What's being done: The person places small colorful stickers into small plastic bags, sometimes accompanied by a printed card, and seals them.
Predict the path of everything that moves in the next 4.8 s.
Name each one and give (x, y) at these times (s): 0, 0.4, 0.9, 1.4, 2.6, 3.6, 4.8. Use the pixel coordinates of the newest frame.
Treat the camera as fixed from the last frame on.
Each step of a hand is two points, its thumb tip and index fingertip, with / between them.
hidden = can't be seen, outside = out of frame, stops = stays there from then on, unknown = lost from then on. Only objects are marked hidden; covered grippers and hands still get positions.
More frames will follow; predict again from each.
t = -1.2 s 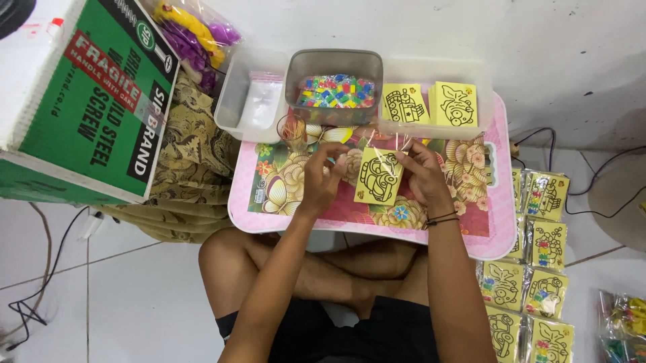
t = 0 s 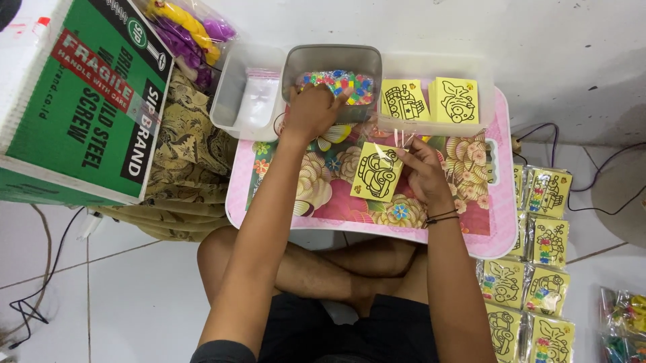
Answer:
clear plastic bag with yellow car card: (378, 171) (383, 175) (383, 179) (384, 178) (384, 178) (369, 183) (369, 176)
small packet of colorful stickers: hidden (320, 84) (361, 106) (373, 124) (371, 187) (356, 191) (357, 185)
left hand: (347, 90)/(333, 108) (328, 83)/(329, 75) (352, 108)/(356, 92) (363, 115)/(370, 106) (368, 130)/(369, 112) (349, 161)/(333, 133) (344, 155)/(348, 156)
right hand: (399, 152)/(396, 144) (400, 152)/(398, 146) (398, 154)/(396, 151) (397, 153)/(394, 151) (400, 153)/(403, 153) (377, 162)/(378, 146) (388, 151)/(389, 156)

